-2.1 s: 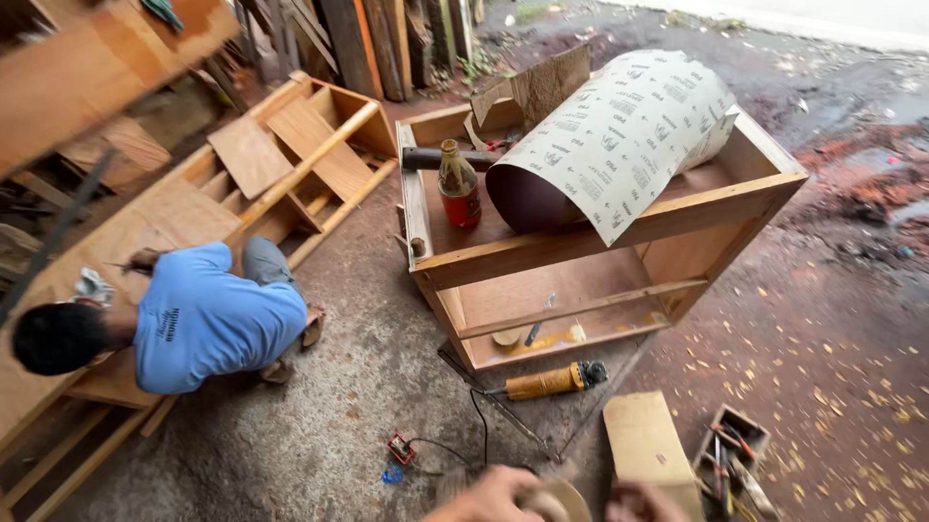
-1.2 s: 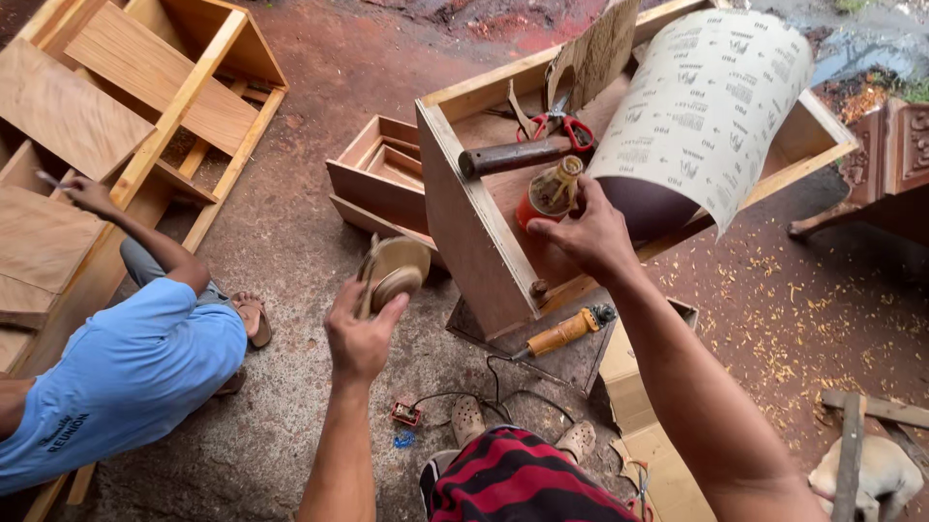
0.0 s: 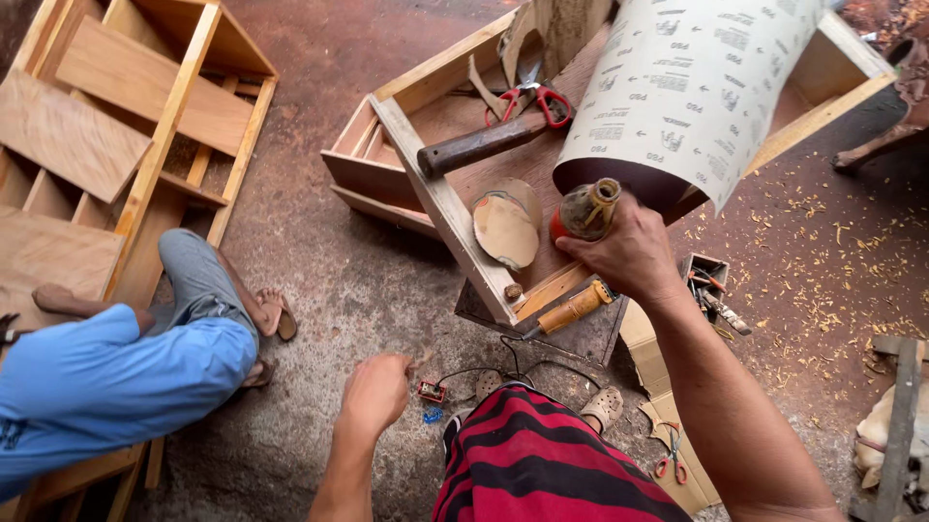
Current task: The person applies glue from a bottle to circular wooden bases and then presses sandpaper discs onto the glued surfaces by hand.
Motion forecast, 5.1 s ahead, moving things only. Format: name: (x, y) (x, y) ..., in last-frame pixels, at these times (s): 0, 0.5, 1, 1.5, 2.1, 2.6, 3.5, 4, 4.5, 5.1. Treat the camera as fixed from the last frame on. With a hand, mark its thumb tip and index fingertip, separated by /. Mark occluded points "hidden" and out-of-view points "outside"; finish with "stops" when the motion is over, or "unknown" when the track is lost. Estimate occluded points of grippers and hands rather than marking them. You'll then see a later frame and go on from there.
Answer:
glass glue bottle with red label: (584, 213) (582, 214) (611, 203) (562, 419) (531, 440) (521, 447) (521, 465) (537, 455) (553, 458) (591, 474)
plain cardboard disc: (504, 231) (522, 250) (421, 236) (466, 403) (482, 426) (485, 429) (473, 429) (486, 422) (515, 427) (531, 426)
left hand: (412, 374)/(413, 358) (516, 271)/(515, 221) (377, 249)/(422, 179) (403, 417)/(451, 334) (438, 435)/(469, 365) (444, 435)/(474, 365) (416, 415)/(471, 367) (433, 406)/(486, 364) (473, 417)/(514, 365) (479, 405)/(535, 365)
right hand: (560, 242)/(598, 203) (556, 236)/(599, 191) (577, 236)/(622, 165) (598, 426)/(572, 366) (584, 438)/(555, 390) (579, 454)/(546, 392) (561, 459)/(546, 412) (578, 467)/(560, 410) (581, 469)/(571, 412) (617, 489)/(608, 435)

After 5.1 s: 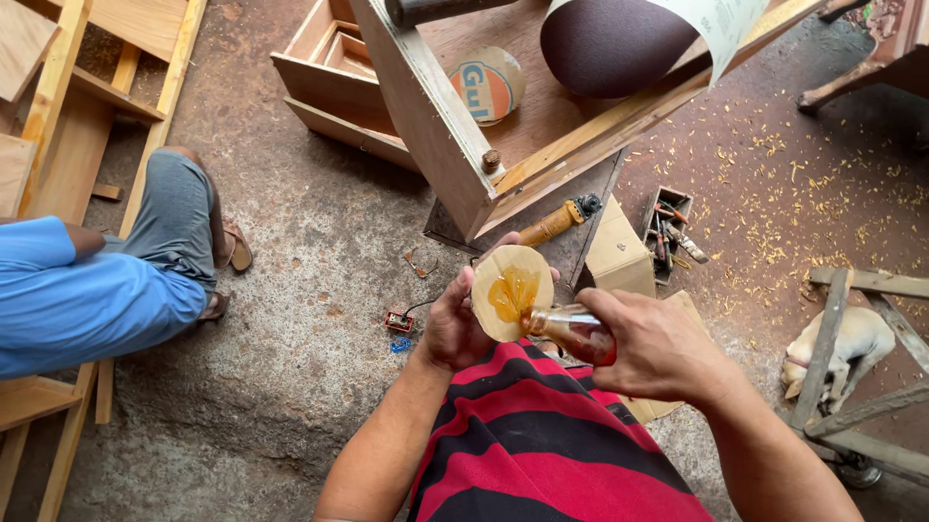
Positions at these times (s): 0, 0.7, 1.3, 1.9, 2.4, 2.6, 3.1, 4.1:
glass glue bottle with red label: (573, 332) (599, 312) (592, 312) (597, 314) (595, 309) (596, 310) (597, 328) (606, 257)
plain cardboard disc: (512, 293) (532, 302) (531, 296) (534, 296) (540, 297) (543, 294) (536, 295) (554, 328)
left hand: (460, 268)/(519, 237) (498, 284)/(538, 262) (510, 287)/(538, 255) (509, 282)/(543, 255) (535, 297)/(549, 259) (546, 309)/(551, 265) (544, 329)/(552, 265) (512, 314)/(553, 298)
right hand: (595, 355)/(588, 307) (612, 353)/(605, 291) (604, 353)/(597, 296) (607, 355)/(601, 294) (609, 350)/(603, 288) (607, 349)/(601, 289) (604, 361)/(592, 307) (587, 270)/(603, 245)

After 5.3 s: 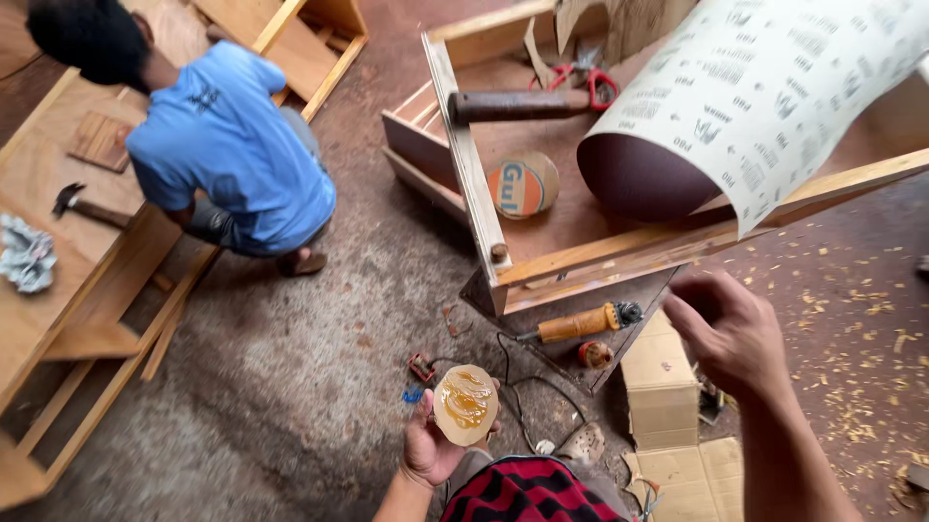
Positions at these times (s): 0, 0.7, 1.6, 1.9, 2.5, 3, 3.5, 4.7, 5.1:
plain cardboard disc: (466, 405) (341, 337) (458, 166) (459, 155) (478, 170) (503, 172) stops
cardboard disc with Gulf logo: (521, 186) (551, 217) (664, 409) (656, 429) (611, 409) (604, 382) (611, 391) (641, 493) (638, 518)
left hand: (423, 390)/(477, 374) (312, 325)/(392, 312) (391, 126)/(462, 106) (416, 115)/(471, 115) (416, 109)/(450, 111) (382, 137)/(396, 129) (571, 418)/(570, 354) (602, 468)/(598, 462) (609, 491)/(619, 480)
right hand: (670, 307)/(676, 297) (572, 203)/(586, 192) (707, 427)/(707, 387) (696, 432)/(691, 398) (649, 410)/(649, 374) (650, 407)/(649, 385) (649, 432)/(634, 402) (628, 507)/(630, 472) (641, 504)/(646, 486)

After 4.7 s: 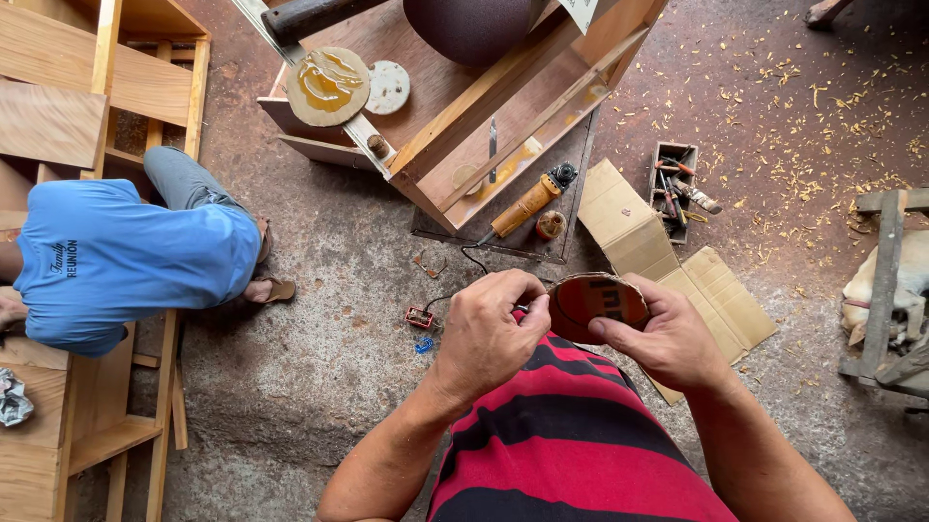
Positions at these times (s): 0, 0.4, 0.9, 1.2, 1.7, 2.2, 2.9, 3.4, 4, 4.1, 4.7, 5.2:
cardboard disc with Gulf logo: (598, 307) (600, 326) (597, 333) (603, 343) (607, 352) (610, 369) (621, 373) (628, 375) (631, 377) (631, 378) (629, 360) (634, 360)
left hand: (545, 299)/(541, 296) (556, 312)/(559, 298) (556, 313)/(549, 312) (559, 319)/(551, 320) (570, 345)/(571, 320) (570, 368)/(558, 351) (580, 372)/(576, 352) (585, 373)/(586, 353) (587, 371)/(585, 355) (588, 372)/(582, 358) (587, 338)/(587, 328) (584, 337)/(576, 336)
right hand: (597, 326)/(589, 299) (600, 315)/(600, 299) (592, 319)/(591, 308) (592, 318)/(586, 304) (595, 321)/(591, 312) (593, 335)/(587, 334) (607, 335)/(599, 335) (613, 340)/(603, 342) (619, 342)/(609, 339) (619, 342)/(609, 339) (621, 339)/(617, 326) (624, 336)/(617, 323)

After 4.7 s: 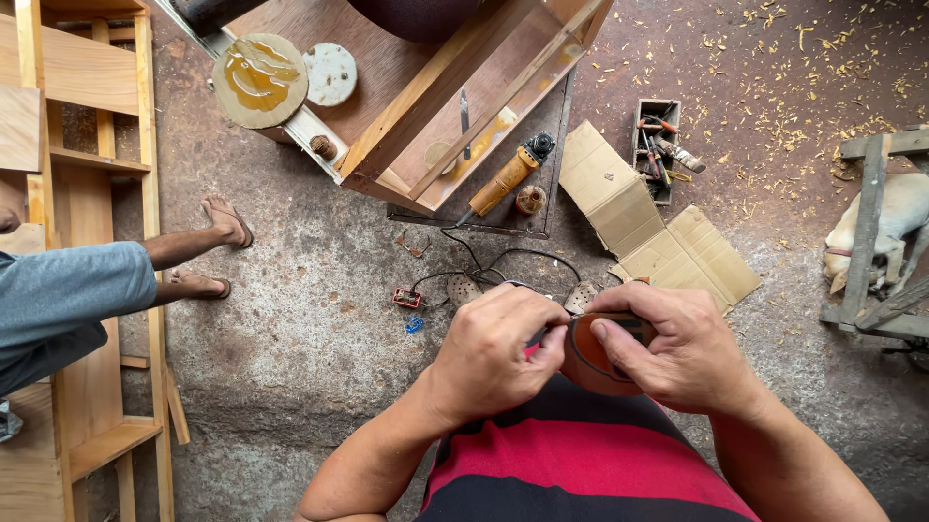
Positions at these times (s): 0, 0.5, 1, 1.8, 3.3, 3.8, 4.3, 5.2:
cardboard disc with Gulf logo: (607, 352) (612, 352) (602, 350) (602, 352) (612, 393) (617, 386) (615, 389) (611, 381)
left hand: (561, 333)/(560, 323) (559, 330)/(549, 332) (559, 324)/(550, 322) (562, 326)/(556, 323) (558, 392)/(562, 374) (561, 376)/(565, 357) (565, 368)/(562, 354) (567, 362)/(561, 351)
right hand: (599, 327)/(594, 314) (601, 325)/(594, 311) (590, 329)/(584, 315) (591, 326)/(586, 313) (598, 356)/(591, 354) (609, 349)/(601, 341) (599, 355)/(594, 343) (601, 349)/(594, 337)

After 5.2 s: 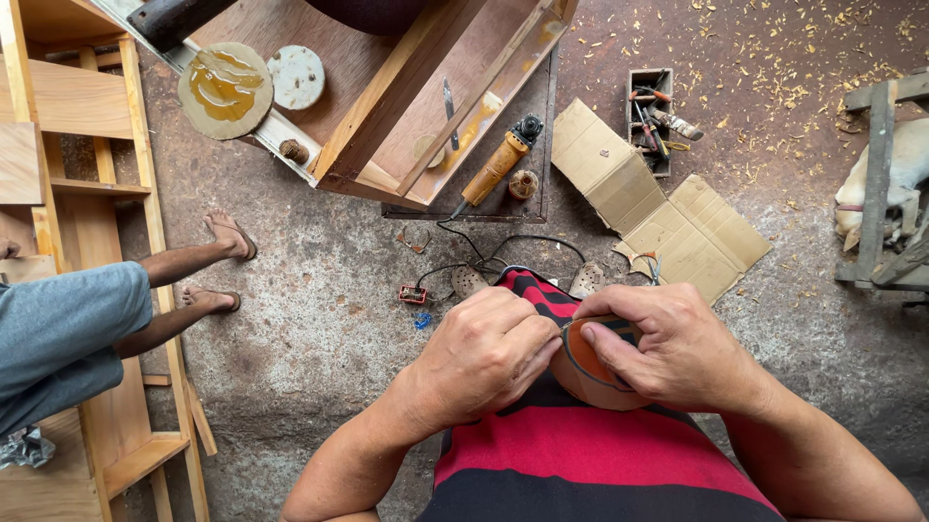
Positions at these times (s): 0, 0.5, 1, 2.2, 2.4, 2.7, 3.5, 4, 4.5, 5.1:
plain cardboard disc: (225, 90) (225, 90) (225, 90) (225, 90) (225, 90) (225, 90) (279, 181) (297, 226) (500, 268) (452, 331)
cardboard disc with Gulf logo: (601, 362) (607, 360) (606, 344) (605, 234) (579, 224) (549, 203) (489, 238) (576, 187) (533, 235) (457, 315)
left hand: (555, 347)/(548, 336) (553, 354)/(544, 352) (549, 338)/(558, 325) (340, 329)/(332, 330) (315, 324)/(309, 328) (238, 198)/(241, 182) (256, 208)/(267, 204) (276, 270)/(277, 241) (480, 275)/(479, 275) (453, 326)/(448, 297)
right hand: (590, 331)/(583, 319) (591, 323)/(586, 312) (595, 303)/(590, 293) (619, 223)/(614, 200) (593, 215)/(588, 198) (563, 180)/(558, 167) (550, 189)/(489, 215) (632, 178)/(575, 161) (558, 269)/(538, 240) (488, 346)/(460, 337)

